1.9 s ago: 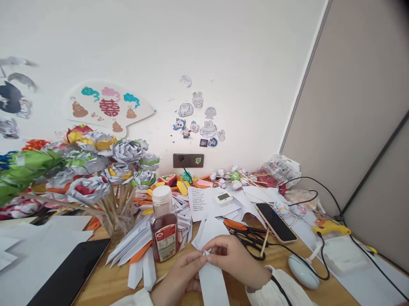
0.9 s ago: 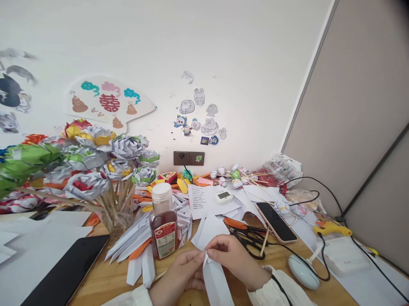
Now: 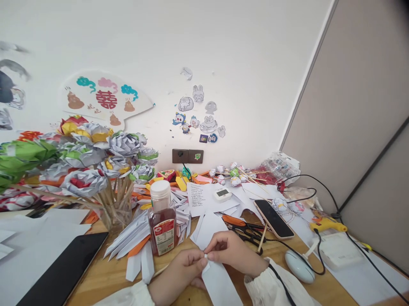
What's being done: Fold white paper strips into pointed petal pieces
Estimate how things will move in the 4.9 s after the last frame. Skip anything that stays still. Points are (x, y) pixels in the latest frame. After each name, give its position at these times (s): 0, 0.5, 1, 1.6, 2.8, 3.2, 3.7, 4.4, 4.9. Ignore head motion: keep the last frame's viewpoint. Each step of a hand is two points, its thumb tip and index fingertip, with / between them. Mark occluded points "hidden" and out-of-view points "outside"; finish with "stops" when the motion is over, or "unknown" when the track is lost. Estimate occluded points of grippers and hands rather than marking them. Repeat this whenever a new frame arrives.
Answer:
white paper strip: (220, 283) (222, 284) (221, 286) (221, 284) (217, 281) (215, 269) (201, 252) (204, 240) (207, 238)
left hand: (211, 259)/(214, 270) (214, 263)/(210, 268) (213, 264)/(209, 253) (211, 264)/(206, 239) (210, 251)/(206, 265) (211, 254)/(208, 263) (201, 238)/(197, 249) (208, 248)/(206, 252) (213, 264)/(210, 244)
right hand: (207, 258)/(205, 254) (207, 257)/(205, 253) (207, 257)/(205, 256) (209, 253)/(210, 262) (210, 255)/(220, 265) (212, 240)/(216, 251) (217, 269)/(210, 266) (209, 255)/(209, 252) (210, 249)/(211, 247)

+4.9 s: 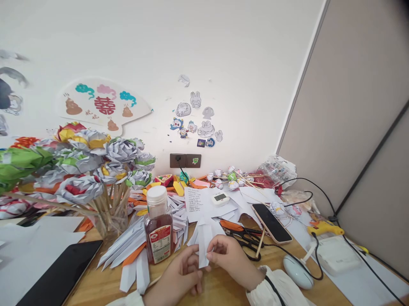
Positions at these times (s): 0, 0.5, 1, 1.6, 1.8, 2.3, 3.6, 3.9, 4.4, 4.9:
white paper strip: (204, 244) (202, 243) (206, 241) (204, 253) (204, 248) (205, 243) (198, 242) stops
left hand: (210, 272)/(207, 250) (209, 267)/(207, 259) (204, 263)/(202, 247) (203, 277)/(207, 256) (204, 277)/(192, 227) (206, 270)/(202, 268) (204, 257)/(197, 262) (204, 255)/(197, 262) (204, 256)/(197, 257) (202, 253)/(196, 251)
right hand: (208, 256)/(209, 254) (205, 262)/(206, 260) (211, 258)/(210, 259) (212, 275)/(209, 276) (213, 265)/(209, 266) (213, 263)/(210, 263) (205, 258)/(205, 259) (204, 258)/(206, 258) (203, 258)/(203, 258) (202, 259)/(203, 258)

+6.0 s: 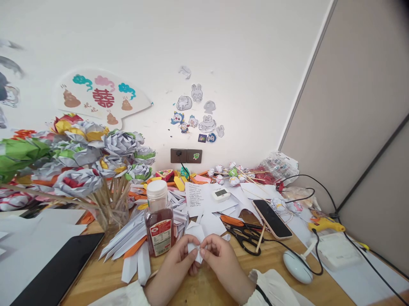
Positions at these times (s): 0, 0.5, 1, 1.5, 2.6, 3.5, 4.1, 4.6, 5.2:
white paper strip: (195, 238) (194, 240) (195, 236) (198, 236) (195, 235) (196, 235) (195, 237) (196, 237) (204, 234)
left hand: (203, 248)/(200, 246) (203, 250)/(200, 244) (201, 247)/(199, 241) (202, 248)/(199, 240) (198, 245)/(196, 237) (201, 247)/(195, 238) (200, 248)/(193, 241) (204, 250)/(204, 243) (198, 244)/(196, 228)
right hand: (202, 251)/(201, 250) (201, 253)/(200, 249) (202, 252)/(202, 248) (202, 251)/(204, 249) (200, 252)/(208, 255) (198, 256)/(206, 262) (203, 245)/(202, 265) (200, 254)/(207, 260) (211, 243)/(214, 254)

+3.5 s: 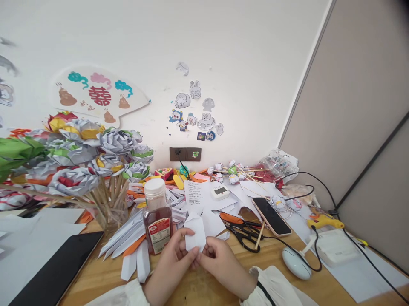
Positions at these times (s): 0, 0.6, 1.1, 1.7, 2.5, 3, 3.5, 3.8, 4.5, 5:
white paper strip: (195, 233) (194, 236) (195, 235) (203, 232) (205, 244) (204, 246) (204, 246) (203, 252) stops
left hand: (200, 245)/(193, 236) (199, 246)/(192, 239) (203, 248)/(203, 241) (196, 242)/(195, 226) (199, 239)/(195, 243) (197, 240)/(195, 238) (196, 239)/(196, 239) (197, 240)/(197, 247) (203, 246)/(199, 246) (202, 246)/(200, 248)
right hand: (197, 254)/(205, 260) (202, 243)/(201, 262) (199, 252)/(206, 257) (210, 241)/(213, 252) (214, 234)/(213, 236) (213, 237)/(211, 235) (213, 235)/(211, 234) (214, 239)/(209, 241) (211, 243)/(208, 246) (211, 243)/(210, 247)

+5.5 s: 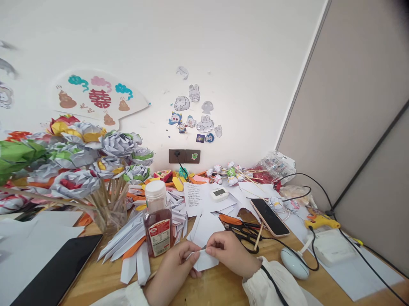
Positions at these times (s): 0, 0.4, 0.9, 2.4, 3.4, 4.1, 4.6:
left hand: (203, 251)/(204, 256) (202, 251)/(203, 258) (201, 247)/(200, 254) (200, 245)/(199, 253) (199, 250)/(201, 247) stops
right hand: (207, 250)/(207, 254) (207, 252)/(206, 256) (213, 244)/(212, 250) (213, 248)/(207, 249) (212, 245)/(206, 247) stops

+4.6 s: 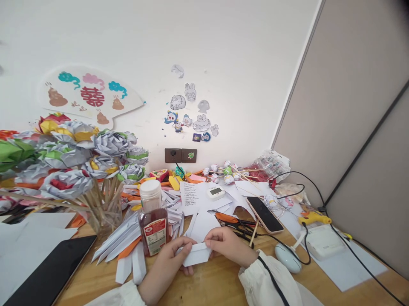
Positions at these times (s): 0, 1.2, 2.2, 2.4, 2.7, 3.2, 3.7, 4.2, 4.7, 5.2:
white paper strip: (197, 253) (197, 254) (198, 255) (198, 255) (199, 255) (198, 256) (198, 256) (198, 256) (196, 250) (191, 246)
white computer mouse: (288, 258) (285, 255) (282, 249) (281, 250) (281, 250) (281, 249) (281, 249) (275, 250) stops
left hand: (197, 242)/(200, 246) (197, 244)/(198, 247) (198, 244)/(199, 248) (198, 245)/(199, 250) (198, 245)/(199, 249) (199, 245)/(199, 249) (198, 245)/(199, 249) (199, 245)/(200, 250) (196, 242)/(197, 241) (191, 238)/(191, 236)
right hand: (205, 243)/(204, 247) (288, 265)/(284, 250) (293, 247)/(287, 238) (291, 248)/(285, 238) (290, 248)/(284, 240) (292, 247)/(285, 238) (291, 248)/(285, 240) (291, 251)/(286, 238) (206, 228)/(203, 235) (199, 231)/(198, 240)

